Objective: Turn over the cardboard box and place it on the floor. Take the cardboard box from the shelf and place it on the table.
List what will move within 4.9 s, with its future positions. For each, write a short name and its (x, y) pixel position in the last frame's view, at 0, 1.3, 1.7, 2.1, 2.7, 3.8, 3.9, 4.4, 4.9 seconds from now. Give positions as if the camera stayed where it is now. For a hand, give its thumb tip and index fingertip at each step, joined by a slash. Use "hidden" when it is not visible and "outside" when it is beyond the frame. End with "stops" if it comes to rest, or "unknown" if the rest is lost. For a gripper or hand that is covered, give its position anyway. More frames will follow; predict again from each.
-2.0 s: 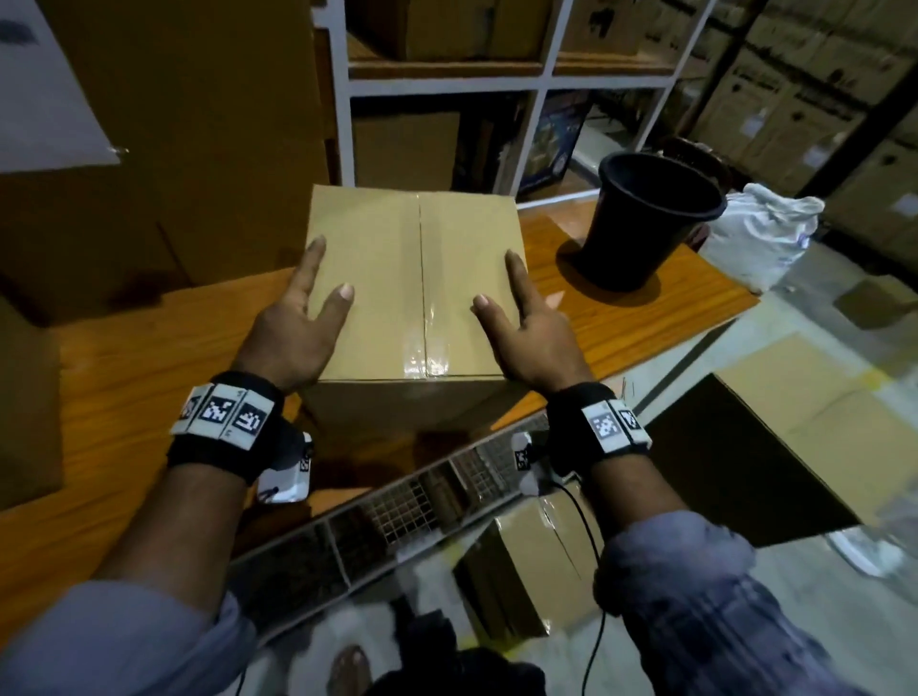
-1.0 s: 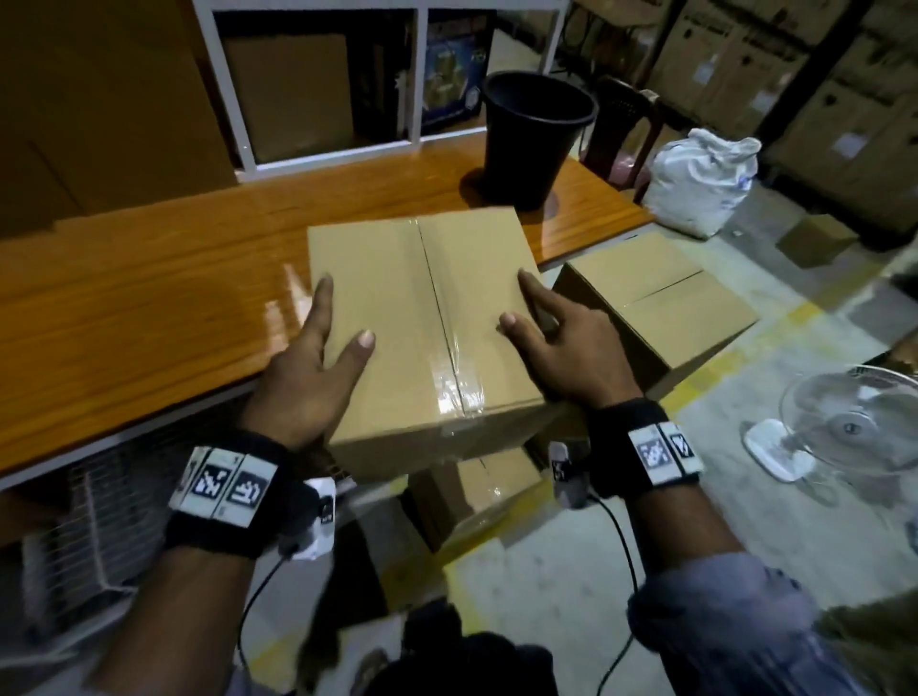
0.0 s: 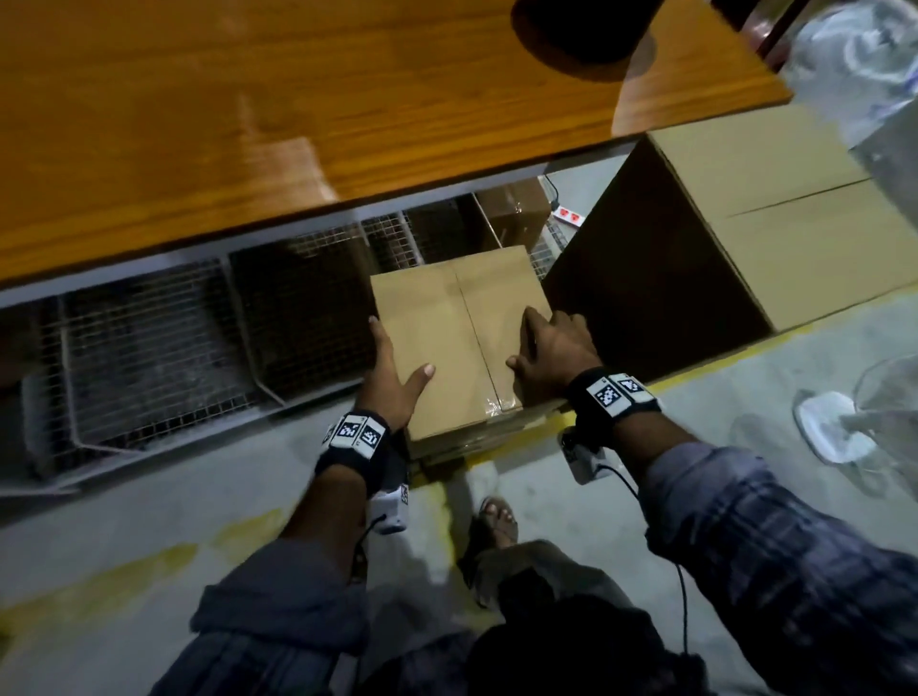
taped cardboard box: (462, 347) (500, 349) (497, 320) stops
left hand: (428, 364)/(370, 319) (470, 361)/(432, 336) (398, 284)/(393, 264) (205, 261)/(203, 230) unknown
right hand: (510, 360)/(530, 320) (549, 386)/(536, 374) (505, 328)/(504, 299) (397, 307)/(398, 282) outside unknown

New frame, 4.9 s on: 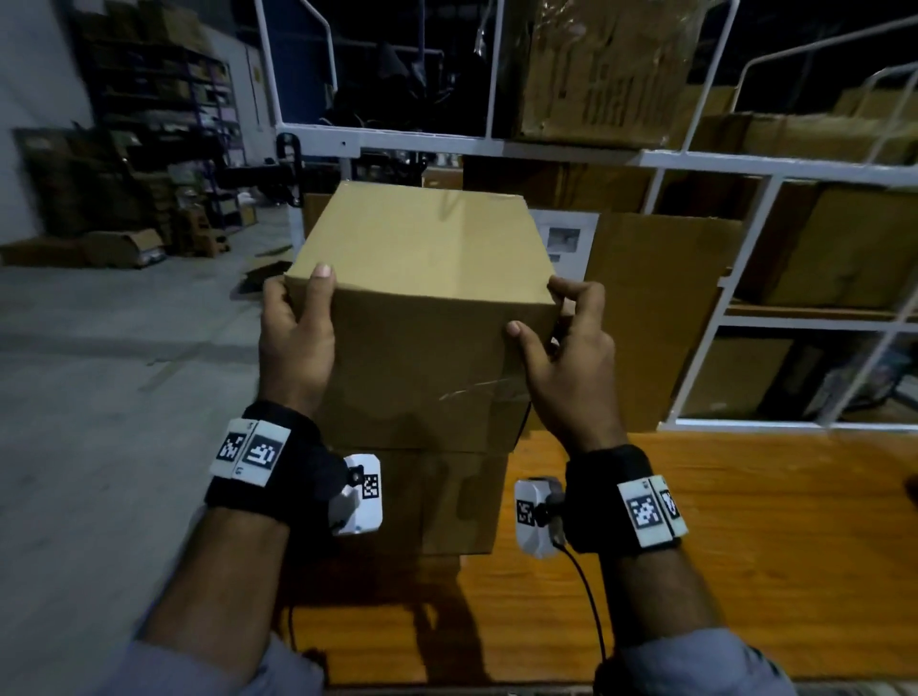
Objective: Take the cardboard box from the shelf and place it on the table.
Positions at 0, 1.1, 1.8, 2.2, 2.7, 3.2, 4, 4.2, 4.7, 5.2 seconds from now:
taped cardboard box: (427, 316) (868, 461) (752, 498) (749, 492) (751, 491) (751, 492) (752, 484) (746, 482) (716, 484) (752, 490)
left hand: (320, 263)/(316, 276) (694, 416)/(658, 407) (668, 473)/(632, 437) (671, 478)/(648, 447) (679, 451)/(644, 421) (665, 457)/(636, 424) (772, 458)/(646, 415) (790, 465)/(650, 416) (709, 446)/(655, 407) (687, 445)/(621, 432)
right hand: (516, 321)/(554, 286) outside (817, 505)/(853, 494) (813, 496)/(827, 464) (818, 476)/(803, 473) (814, 478)/(799, 465) (772, 455)/(747, 421) (762, 464)/(748, 427) (765, 494)/(769, 476) (783, 482)/(839, 444)

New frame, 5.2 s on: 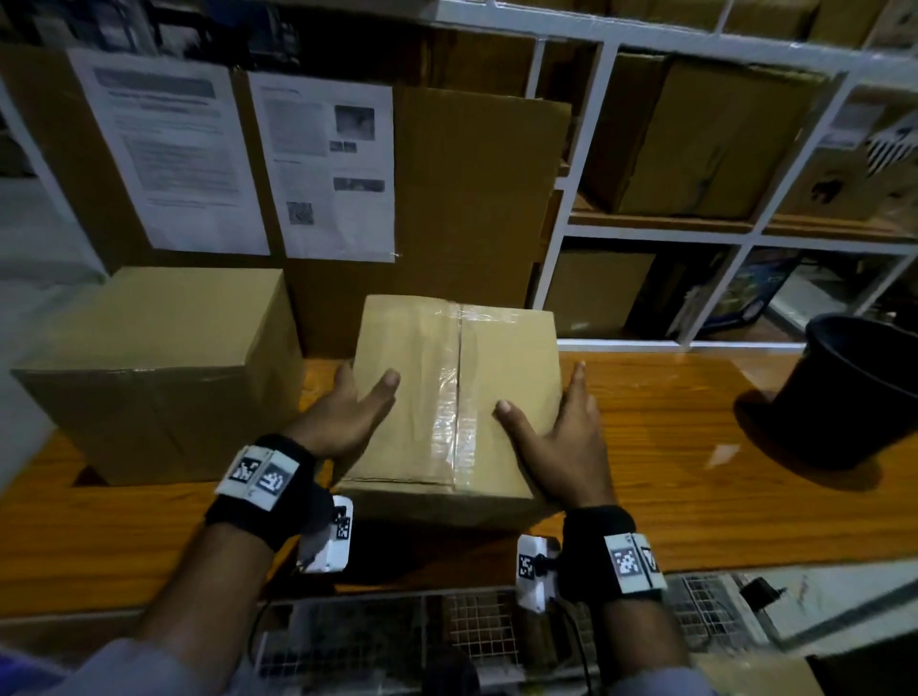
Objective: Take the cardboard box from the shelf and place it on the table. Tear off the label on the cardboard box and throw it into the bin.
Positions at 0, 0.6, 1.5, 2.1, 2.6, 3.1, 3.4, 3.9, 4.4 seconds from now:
taped cardboard box: (452, 409) (457, 390) (447, 411) stops
left hand: (399, 362)/(367, 349) (410, 417)/(334, 314) (384, 398)/(331, 373) (406, 356)/(339, 338) (402, 372)/(405, 326) (432, 370)/(404, 329) stops
right hand: (504, 399)/(588, 359) (507, 411)/(586, 316) (496, 408)/(525, 385) (459, 407)/(481, 413) (447, 394)/(458, 346) (453, 402)/(462, 364) (484, 345)/(471, 319) (461, 345)/(451, 343) (460, 332)/(459, 331)

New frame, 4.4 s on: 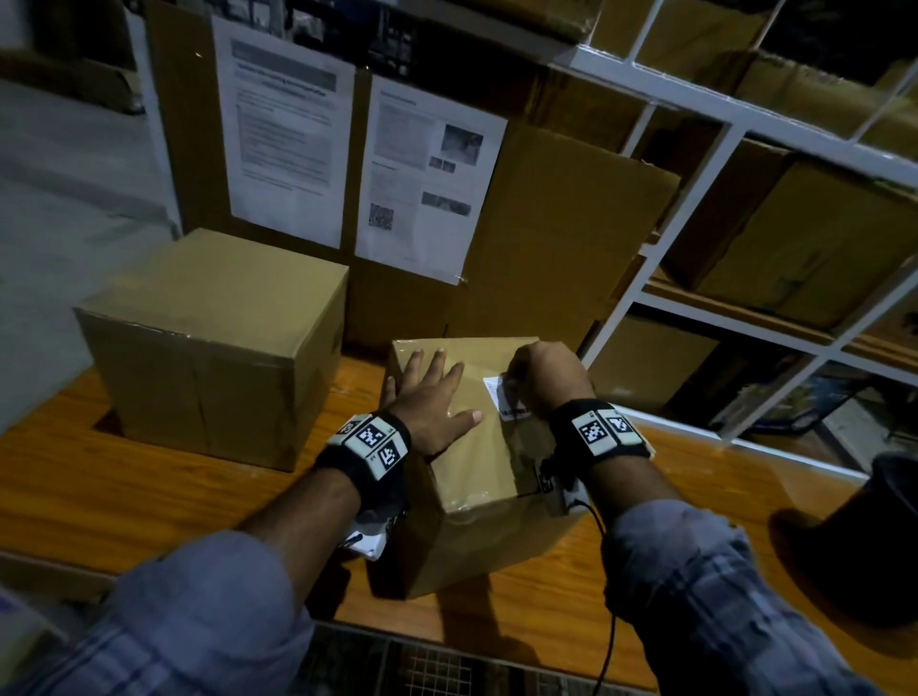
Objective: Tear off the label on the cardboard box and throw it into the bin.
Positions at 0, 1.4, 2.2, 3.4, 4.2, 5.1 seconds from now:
taped cardboard box: (485, 459) (477, 460) (476, 459) (476, 456) (462, 408) (462, 408)
small white barcode label: (501, 395) (507, 393) (510, 393) (504, 390) (798, 447) outside
left hand: (481, 412)/(461, 361) (481, 413)/(460, 361) (481, 412)/(461, 362) (481, 414)/(461, 361) (774, 378)/(771, 348) (881, 470)/(877, 448)
right hand: (515, 379)/(513, 376) (526, 375)/(526, 364) (527, 372)/(531, 362) (529, 380)/(536, 375) (839, 458)/(840, 456) outside

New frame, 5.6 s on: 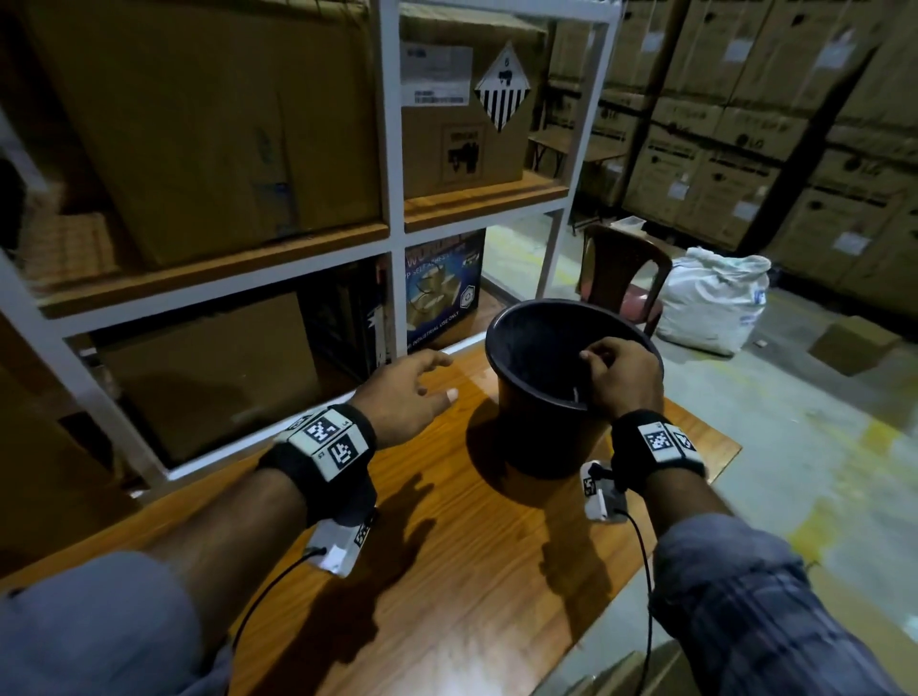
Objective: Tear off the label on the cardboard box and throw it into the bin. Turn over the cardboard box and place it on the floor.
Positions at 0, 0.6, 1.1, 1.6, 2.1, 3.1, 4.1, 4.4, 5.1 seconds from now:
taped cardboard box: outside outside outside outside outside outside (82, 657) (100, 635) (74, 669)
left hand: (457, 389)/(454, 354) (374, 350)/(377, 317) outside unknown
right hand: (584, 351)/(585, 356) (521, 335)/(520, 333) (135, 517)/(154, 512) outside outside outside outside outside outside

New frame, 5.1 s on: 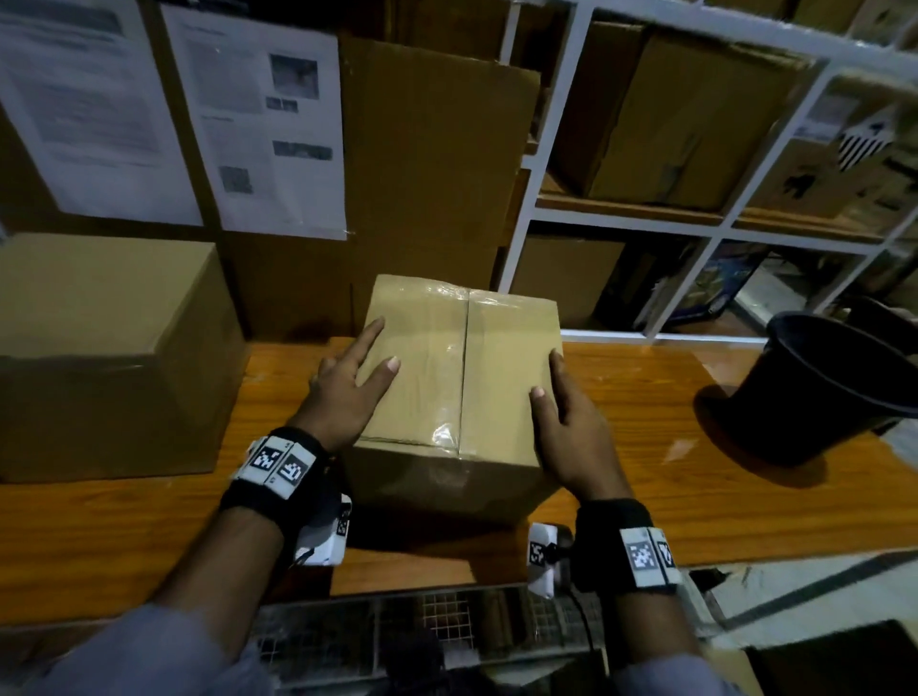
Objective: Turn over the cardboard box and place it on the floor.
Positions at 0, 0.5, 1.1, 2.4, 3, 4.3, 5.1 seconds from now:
taped cardboard box: (456, 395) (449, 390) (443, 404) outside outside outside outside
left hand: (401, 354)/(382, 314) (397, 332)/(387, 306) (390, 345)/(380, 309) outside/(690, 633) outside outside outside
right hand: (538, 383)/(562, 347) (537, 359)/(551, 337) (540, 375)/(558, 349) outside outside outside outside

